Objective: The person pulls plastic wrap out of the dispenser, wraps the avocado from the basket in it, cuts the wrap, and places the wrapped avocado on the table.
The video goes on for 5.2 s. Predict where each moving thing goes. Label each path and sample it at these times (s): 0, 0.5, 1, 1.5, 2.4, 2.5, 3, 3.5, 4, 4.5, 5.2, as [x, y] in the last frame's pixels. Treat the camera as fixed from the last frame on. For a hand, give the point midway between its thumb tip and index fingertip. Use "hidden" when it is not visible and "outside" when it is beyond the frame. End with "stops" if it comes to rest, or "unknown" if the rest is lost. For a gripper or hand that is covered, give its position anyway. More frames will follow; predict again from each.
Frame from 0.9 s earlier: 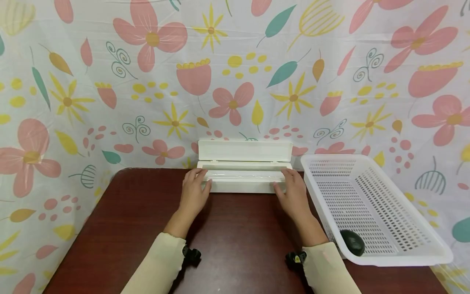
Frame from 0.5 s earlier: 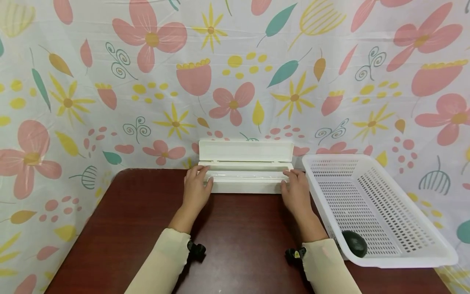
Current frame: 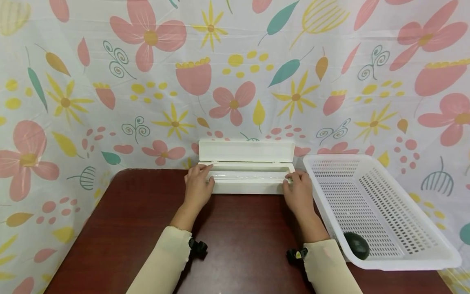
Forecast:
left hand: [221, 171] [226, 174] [225, 176] [224, 175] [220, 178] [219, 178] [217, 176] [215, 174] [213, 171] [212, 168] [211, 167]
right hand: [294, 179] [294, 179] [294, 178] [295, 177] [297, 174] [297, 174] [296, 174] [297, 173] [296, 172] [297, 172] [300, 168]

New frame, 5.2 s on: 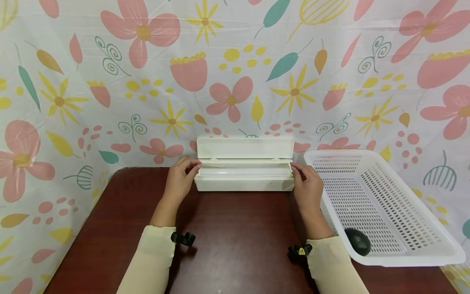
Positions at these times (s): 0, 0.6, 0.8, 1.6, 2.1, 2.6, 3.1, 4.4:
left hand: [209, 165] [208, 164] [208, 163] [208, 161] [207, 160] [206, 158] [205, 157] [200, 154]
right hand: [300, 165] [302, 163] [302, 163] [306, 162] [308, 161] [310, 159] [311, 159] [316, 158]

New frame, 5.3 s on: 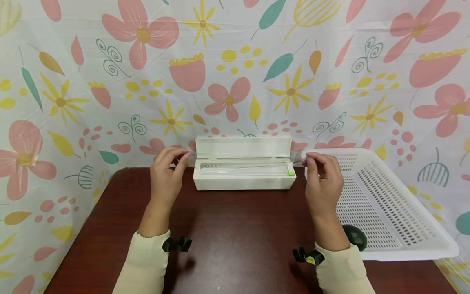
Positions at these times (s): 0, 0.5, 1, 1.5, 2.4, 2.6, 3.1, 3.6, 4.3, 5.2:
clear plastic wrap sheet: [245, 163] [245, 164] [244, 174] [246, 186] [244, 205] [244, 209] stops
left hand: [197, 153] [196, 155] [194, 173] [193, 195] [195, 227] [197, 231] [203, 236] [203, 243] [203, 243] [207, 231]
right hand: [316, 156] [318, 158] [318, 176] [318, 198] [308, 236] [304, 242] [303, 244] [301, 246] [300, 251] [311, 240]

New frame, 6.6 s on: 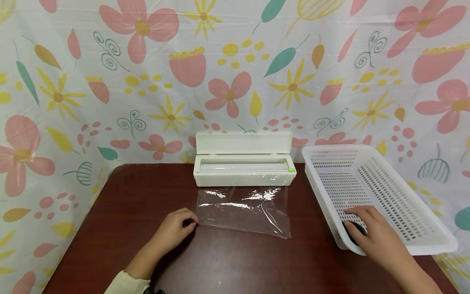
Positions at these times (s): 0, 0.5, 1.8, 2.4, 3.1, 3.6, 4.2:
dark green avocado: [355, 231] [355, 231] [354, 232] [358, 222] [363, 198] [334, 194] [302, 197]
right hand: [352, 218] [351, 220] [350, 225] [356, 221] [364, 196] [338, 192] [308, 196]

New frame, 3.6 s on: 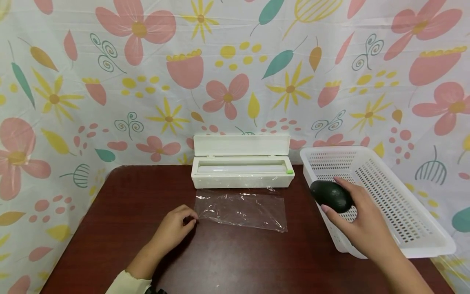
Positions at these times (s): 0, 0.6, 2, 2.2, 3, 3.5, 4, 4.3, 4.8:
dark green avocado: [331, 196] [299, 199] [252, 200] [249, 200] [241, 197] stops
right hand: [336, 194] [306, 198] [261, 200] [259, 200] [252, 194] [255, 192] stops

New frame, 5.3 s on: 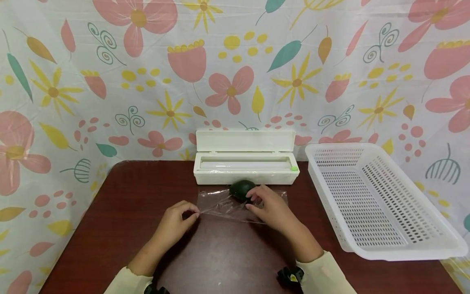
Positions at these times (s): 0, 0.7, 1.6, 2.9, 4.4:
clear plastic wrap sheet: [237, 203] [238, 202] [236, 200] [232, 192] [230, 189]
right hand: [254, 202] [255, 222] [256, 215] [257, 195] [254, 186]

